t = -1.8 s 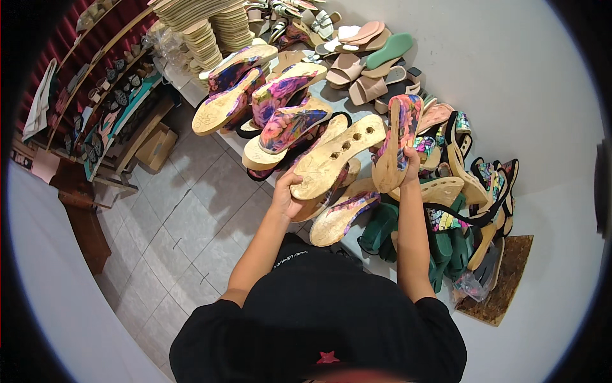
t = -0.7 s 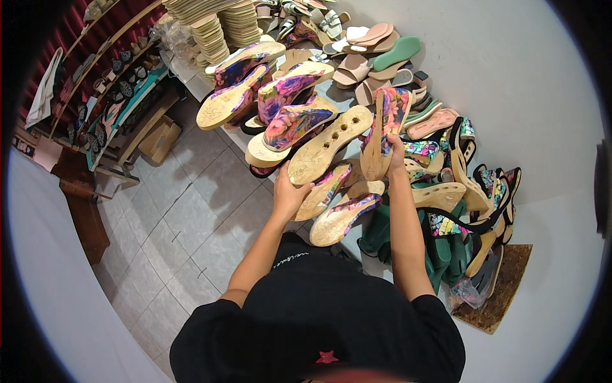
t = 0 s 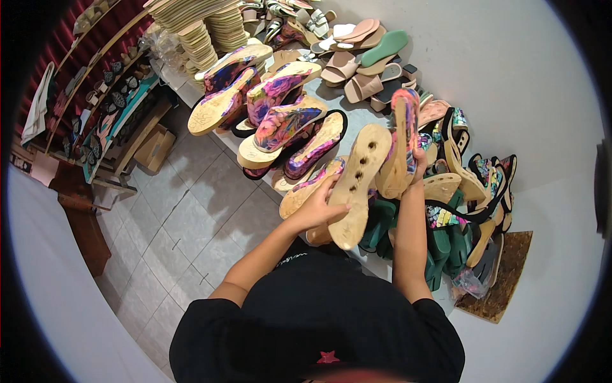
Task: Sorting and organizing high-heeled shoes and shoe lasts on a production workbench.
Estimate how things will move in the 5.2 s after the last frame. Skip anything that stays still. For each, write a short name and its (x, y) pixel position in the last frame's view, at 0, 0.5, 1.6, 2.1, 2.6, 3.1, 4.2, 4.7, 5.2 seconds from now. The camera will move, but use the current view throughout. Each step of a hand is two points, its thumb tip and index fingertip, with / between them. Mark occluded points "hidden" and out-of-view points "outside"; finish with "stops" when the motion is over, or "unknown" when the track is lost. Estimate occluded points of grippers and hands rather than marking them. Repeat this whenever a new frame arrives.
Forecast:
floral wedge sole with four holes: (359, 184) (326, 184) (315, 154) (314, 152) (313, 150) (315, 150) (321, 144) stops
floral wedge sole: (401, 144) (410, 179) (359, 123) (361, 122) (358, 122) (372, 143) (309, 153) (300, 157) (300, 157)
left hand: (349, 206)/(344, 176) (350, 190)/(346, 183) (300, 179)/(286, 168) (305, 175)/(286, 169) (308, 174)/(286, 167) (309, 175)/(287, 163) (299, 172)/(285, 161) (299, 178)/(287, 164) (305, 177)/(290, 163)
right hand: (417, 149)/(407, 125) (420, 200)/(396, 166) (363, 129)/(352, 129) (361, 125)/(349, 127) (361, 129)/(357, 123) (380, 129)/(364, 128) (325, 136)/(316, 142) (319, 139)/(323, 148) (323, 144)/(330, 151)

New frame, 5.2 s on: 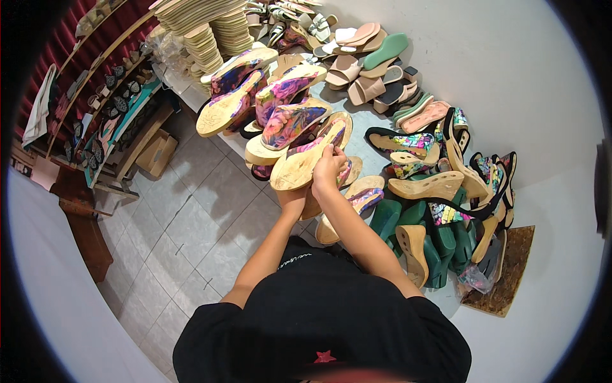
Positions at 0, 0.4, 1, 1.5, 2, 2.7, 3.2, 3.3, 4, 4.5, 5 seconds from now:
floral wedge sole: (307, 158) (308, 160) (306, 157) (305, 156) (311, 161) (311, 162) (312, 163) (313, 162) (318, 164) (308, 157) (308, 158)
left hand: (312, 177)/(297, 164) (297, 188)/(291, 176) (267, 152)/(253, 136) stops
right hand: (329, 144)/(336, 151) (325, 147)/(336, 154) (324, 144)/(337, 146) (325, 147)/(335, 146) (332, 152)/(337, 150) (332, 152)/(336, 152) (330, 150)/(339, 149) (327, 151)/(342, 149) (344, 148)/(352, 142) stops

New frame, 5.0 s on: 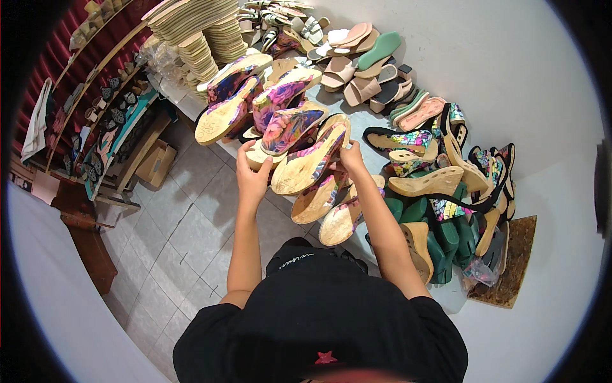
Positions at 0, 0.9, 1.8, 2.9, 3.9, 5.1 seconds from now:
left hand: (268, 158)/(253, 142) (272, 159)/(254, 143) (271, 161)/(253, 149) (268, 161)/(252, 148) (268, 188)/(239, 177) (294, 190)/(273, 168)
right hand: (339, 148)/(348, 141) (339, 152)/(344, 121) (339, 159)/(345, 124) unknown

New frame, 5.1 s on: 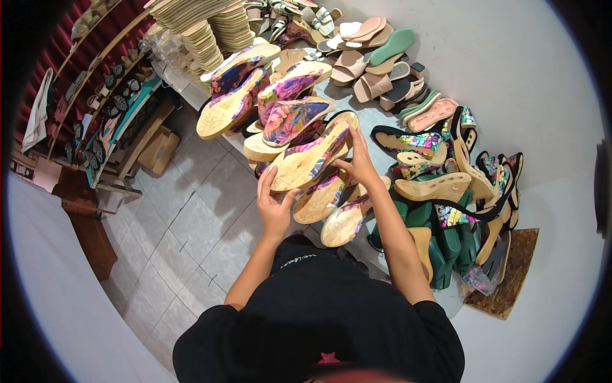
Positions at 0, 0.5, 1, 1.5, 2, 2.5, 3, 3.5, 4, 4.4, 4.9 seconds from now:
left hand: (297, 189)/(277, 166) (296, 188)/(275, 167) (297, 192)/(274, 170) (299, 191)/(275, 168) (299, 190)/(274, 170) (298, 198)/(262, 179) (289, 220)/(268, 214) (347, 233)/(346, 234) (406, 221)/(415, 204) (403, 252)/(423, 227) (398, 248)/(422, 225)
right hand: (334, 164)/(351, 125) (330, 163)/(349, 129) (333, 166)/(352, 130) (331, 161)/(351, 125) (329, 160)/(348, 125) (328, 163)/(350, 126) (340, 163)/(368, 131) (374, 187)/(396, 169) (449, 231)/(468, 228) (465, 229)/(477, 227) (474, 183)/(484, 170)

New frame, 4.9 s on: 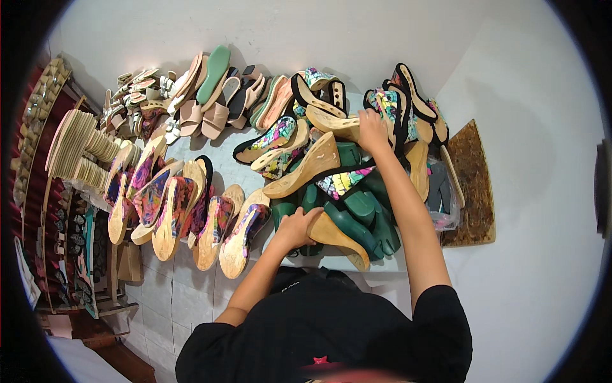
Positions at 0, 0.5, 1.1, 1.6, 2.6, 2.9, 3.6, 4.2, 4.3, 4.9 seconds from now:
plain wooden wedge sole: (336, 237) (334, 231) (325, 216) (268, 198) (236, 253) (217, 243) (214, 240) (225, 235) (230, 234) (212, 247)
plain wooden wedge sole: (342, 124) (341, 106) (402, 111) (395, 142) (326, 223) (300, 205) (283, 187) (291, 175) (306, 192) (281, 201)
left hand: (312, 243)/(321, 209) (325, 240)/(327, 212) (316, 223)/(312, 195) (228, 210)/(230, 196) (239, 288)/(238, 255) (237, 271)/(215, 254) (223, 267)/(205, 258) (205, 258)/(216, 227) (214, 256)/(221, 228) (218, 268)/(201, 258)
right hand: (360, 131)/(361, 112) (359, 129)/(366, 108) (411, 113)/(402, 111) (418, 146)/(392, 127) (327, 231)/(314, 216) (301, 217)/(285, 206) (287, 184)/(267, 191) (310, 187)/(296, 184) (314, 186)/(303, 183) (283, 187)/(260, 200)

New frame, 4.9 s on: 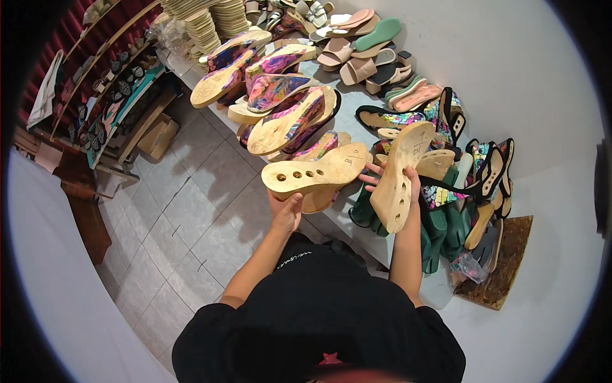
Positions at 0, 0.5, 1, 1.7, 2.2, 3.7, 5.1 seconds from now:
plain wooden wedge sole: (316, 172) (322, 174) (368, 185) (342, 159) (314, 151) (313, 151) (301, 168)
plain wooden wedge sole: (400, 175) (416, 167) (441, 157) (408, 139) (371, 121) (372, 125) (326, 128)
left hand: (300, 194)/(280, 174) (280, 180)/(280, 156) (363, 132)/(386, 149) (309, 179)/(316, 151) (299, 196)/(288, 170) (309, 196)/(298, 169) (300, 196)/(295, 172)
right hand: (410, 166)/(380, 162) (429, 161)/(400, 150) (457, 150)/(422, 135) (418, 120)/(392, 113) (375, 103)/(348, 103) (376, 111)/(391, 102) (340, 136)/(322, 122)

